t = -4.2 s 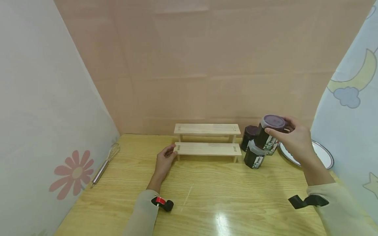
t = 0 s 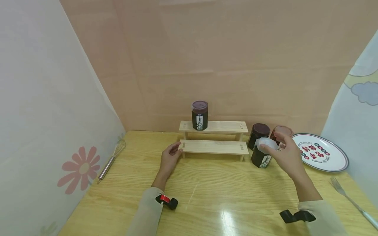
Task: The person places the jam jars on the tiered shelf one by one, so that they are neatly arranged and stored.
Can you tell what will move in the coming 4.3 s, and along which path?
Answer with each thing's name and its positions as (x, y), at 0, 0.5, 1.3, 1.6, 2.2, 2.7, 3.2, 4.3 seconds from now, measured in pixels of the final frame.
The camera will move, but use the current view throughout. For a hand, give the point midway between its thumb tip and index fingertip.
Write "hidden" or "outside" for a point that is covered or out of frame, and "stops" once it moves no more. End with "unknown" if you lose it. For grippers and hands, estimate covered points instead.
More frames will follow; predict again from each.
white-lidded jam jar: (263, 153) (264, 153) (265, 154) (266, 155) (269, 147) (259, 136) (247, 127) (231, 118)
right hand: (274, 139) (274, 145) (273, 147) (275, 148) (278, 140) (268, 126) (255, 115) (236, 109)

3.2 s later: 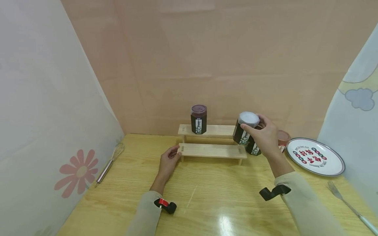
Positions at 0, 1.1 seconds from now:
white-lidded jam jar: (246, 129) (230, 120)
right hand: (253, 119) (234, 112)

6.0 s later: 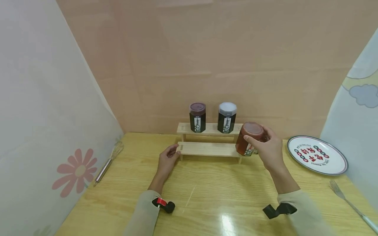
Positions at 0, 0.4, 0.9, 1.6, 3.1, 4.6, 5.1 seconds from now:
red jam jar: (249, 139) (231, 141) (211, 140) (200, 141) stops
right hand: (256, 130) (235, 132) (214, 132) (201, 133) (211, 139) (264, 133) (265, 134)

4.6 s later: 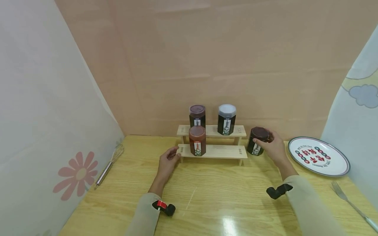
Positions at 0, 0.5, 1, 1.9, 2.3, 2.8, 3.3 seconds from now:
dark-lidded jam jar: (258, 142) (258, 142) (263, 140) (247, 144) (235, 145) (231, 145) (229, 144)
right hand: (264, 134) (265, 135) (270, 133) (254, 137) (241, 139) (238, 138) (238, 142)

